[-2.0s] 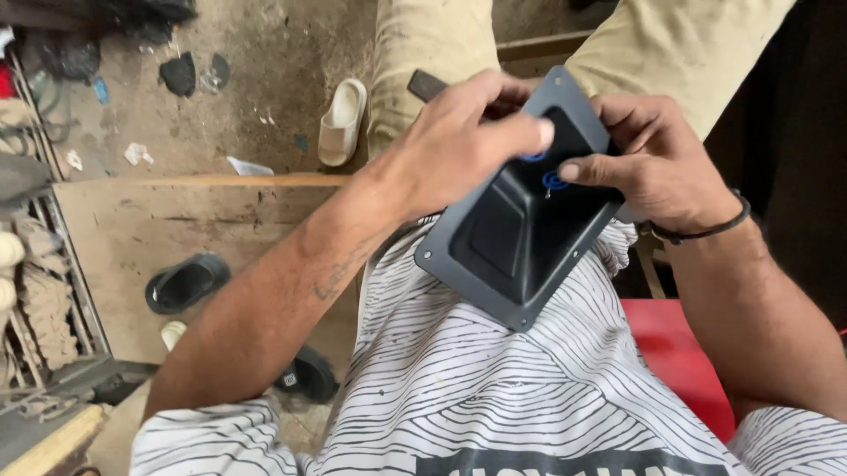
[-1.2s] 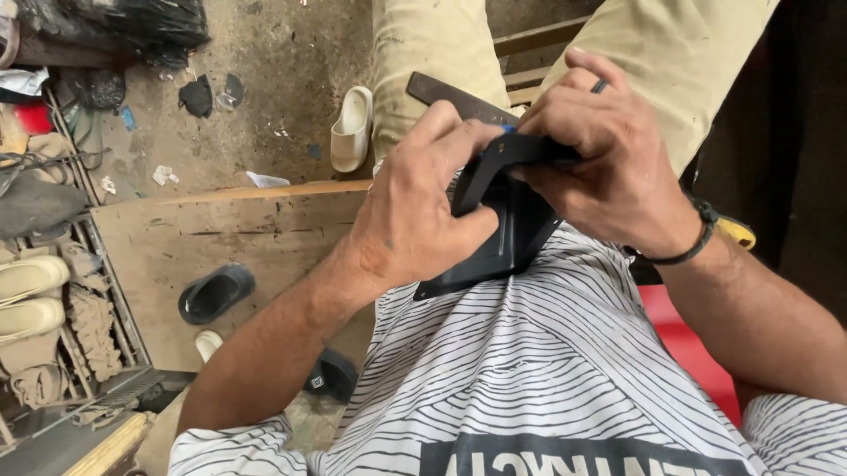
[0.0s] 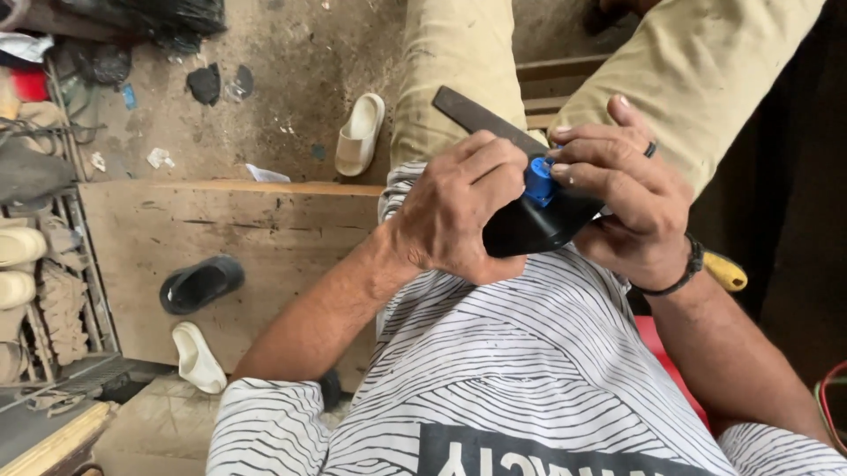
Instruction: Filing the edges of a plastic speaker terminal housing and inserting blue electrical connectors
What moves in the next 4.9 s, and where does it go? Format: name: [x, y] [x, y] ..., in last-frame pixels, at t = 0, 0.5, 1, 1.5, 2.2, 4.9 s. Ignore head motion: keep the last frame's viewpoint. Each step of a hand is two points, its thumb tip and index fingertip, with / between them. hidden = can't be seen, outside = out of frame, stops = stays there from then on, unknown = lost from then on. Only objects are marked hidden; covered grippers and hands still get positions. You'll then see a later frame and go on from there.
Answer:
black plastic speaker terminal housing with blue connectors: [536, 218] [516, 195] [549, 134] [560, 160] [539, 140] [491, 254]
left hand: [529, 242]/[513, 197] [511, 212]/[522, 179] [471, 52]/[504, 49] [476, 52]/[501, 55] [492, 152]/[482, 120] [520, 284]/[508, 194]
right hand: [560, 207]/[559, 181] [549, 190]/[533, 189] [628, 78]/[646, 15] [631, 102]/[627, 52] [626, 186]/[670, 139] unknown

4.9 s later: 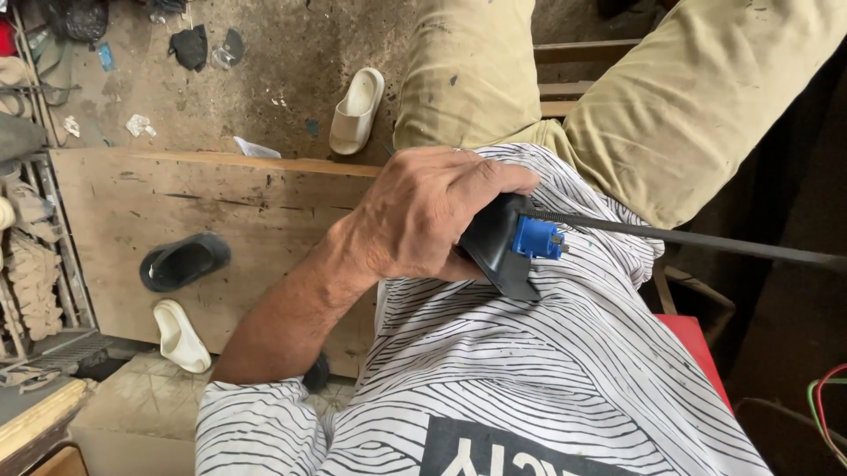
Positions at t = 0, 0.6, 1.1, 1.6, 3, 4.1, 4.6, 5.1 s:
black plastic speaker terminal housing with blue connectors: [507, 245] [508, 241] [480, 118] [548, 86] [594, 125] [509, 111] [507, 130] [605, 110]
flat metal file with yellow handle: hidden hidden [658, 55] hidden [510, 20] stops
left hand: [537, 279]/[531, 179] [538, 280]/[534, 174] [427, 78]/[425, 51] [427, 24]/[457, 10] [497, 29]/[512, 7] [513, 68]/[493, 2] [497, 83]/[479, 44] [531, 57]/[547, 44]

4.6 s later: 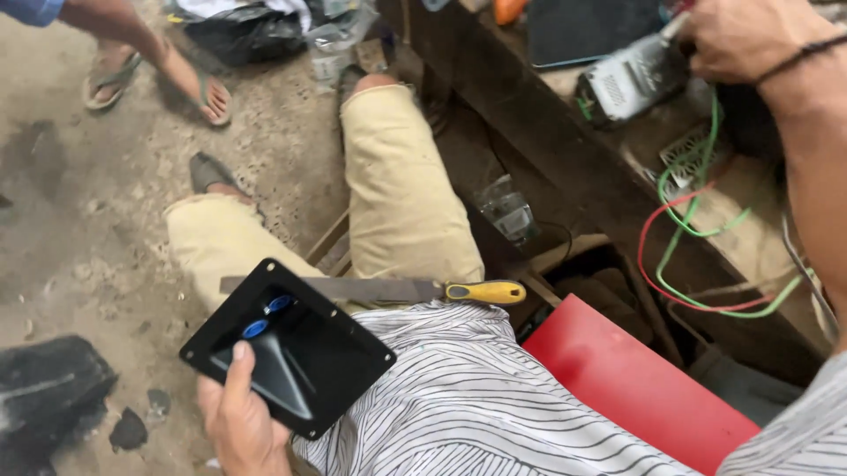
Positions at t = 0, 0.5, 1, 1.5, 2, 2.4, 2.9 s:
black plastic speaker terminal housing with blue connectors: [287, 348] [318, 293] [300, 304] [279, 312] [269, 303] stops
left hand: [241, 347]/[226, 326] [245, 318]/[260, 293] [245, 355]/[249, 307] [250, 374]/[243, 336] [252, 382]/[242, 338] [264, 390]/[244, 348] [270, 394]/[243, 346]

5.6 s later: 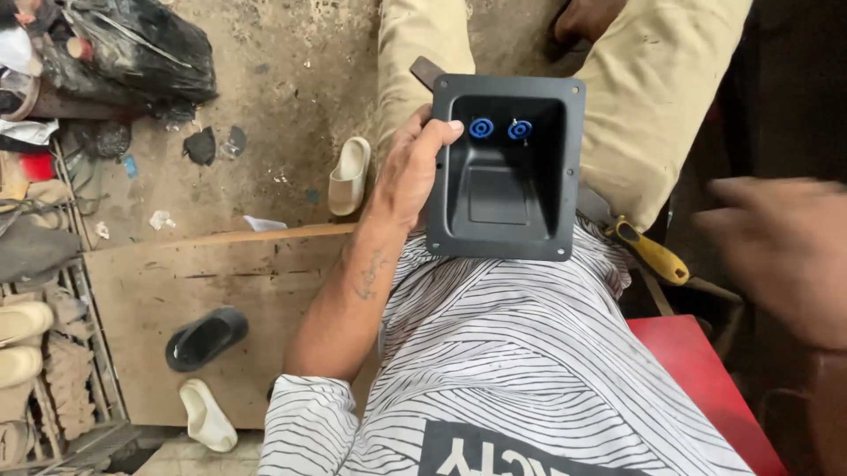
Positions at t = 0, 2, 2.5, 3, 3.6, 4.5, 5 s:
black plastic speaker terminal housing with blue connectors: [506, 167] [517, 205] [518, 203] [520, 200] [520, 200] [469, 132] [493, 123]
flat metal file with yellow handle: [592, 206] [684, 242] [699, 243] [690, 240] [657, 232] [726, 261] [691, 239]
left hand: [458, 125]/[466, 118] [521, 242]/[506, 184] [519, 239]/[507, 182] [521, 240]/[507, 181] [518, 235]/[509, 180] [335, 58]/[408, 34] [360, 44]/[423, 32]
right hand: [668, 225]/[683, 209] [806, 295]/[803, 297] [784, 269]/[827, 324] [780, 272]/[825, 336] [810, 294]/[747, 263] [565, 227]/[569, 191] [577, 210]/[578, 187]

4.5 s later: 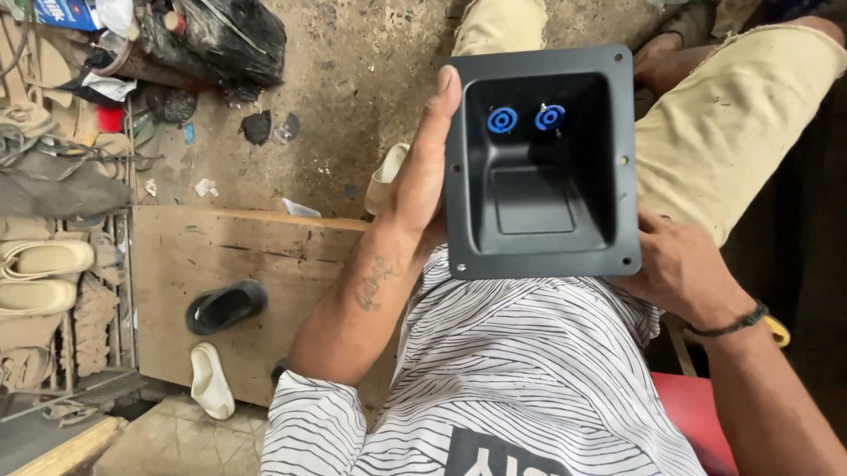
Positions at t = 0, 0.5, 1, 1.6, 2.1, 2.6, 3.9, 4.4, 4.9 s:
black plastic speaker terminal housing with blue connectors: [541, 163] [564, 158] [578, 158] [622, 168] [628, 174] [614, 160] [646, 157] [653, 160] [654, 158]
flat metal file with yellow handle: [774, 331] [780, 304] [787, 273] stops
left hand: [442, 79]/[496, 65] [464, 69]/[509, 65] [526, 108]/[564, 85] [584, 74]/[603, 99] [540, 105]/[610, 107] [536, 131]/[587, 107] [551, 207]/[565, 125] [558, 209]/[568, 127] [560, 209]/[571, 126]
right hand: [604, 269]/[615, 234] [620, 255]/[625, 232] outside outside [741, 228]/[761, 224] [592, 152]/[601, 144] [605, 161]/[601, 161] [609, 168]/[607, 170] [604, 159]/[604, 157]

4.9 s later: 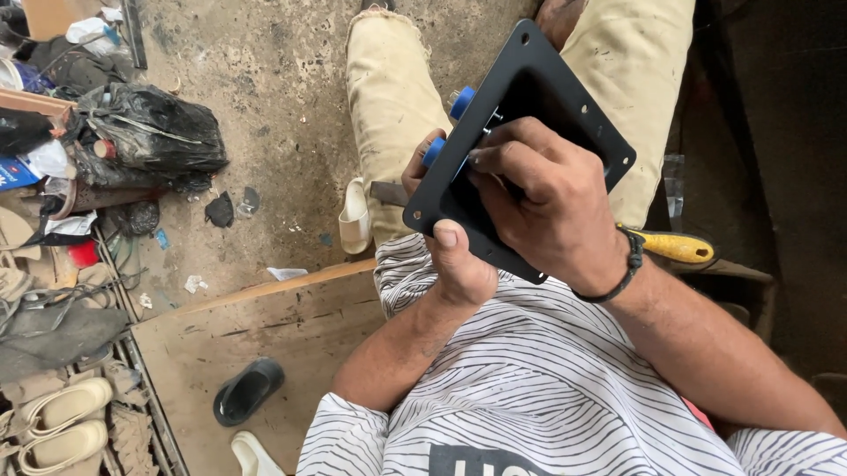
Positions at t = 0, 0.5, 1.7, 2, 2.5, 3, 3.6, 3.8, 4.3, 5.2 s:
left hand: [445, 231]/[443, 141] [446, 229]/[445, 143] [449, 235]/[440, 143] [458, 235]/[446, 142] [443, 231]/[445, 142] [446, 242]/[443, 144] [463, 245]/[444, 141] [462, 241]/[447, 140] [465, 241]/[452, 142] [510, 236]/[446, 138]
right hand: [479, 163]/[476, 162] [482, 157]/[484, 164] [481, 159]/[498, 166] [480, 162]/[476, 153] [484, 172]/[494, 175] [472, 184]/[477, 187] [476, 187]/[486, 196] [471, 195]/[488, 197] [479, 188]/[494, 196] [483, 199]/[489, 198]

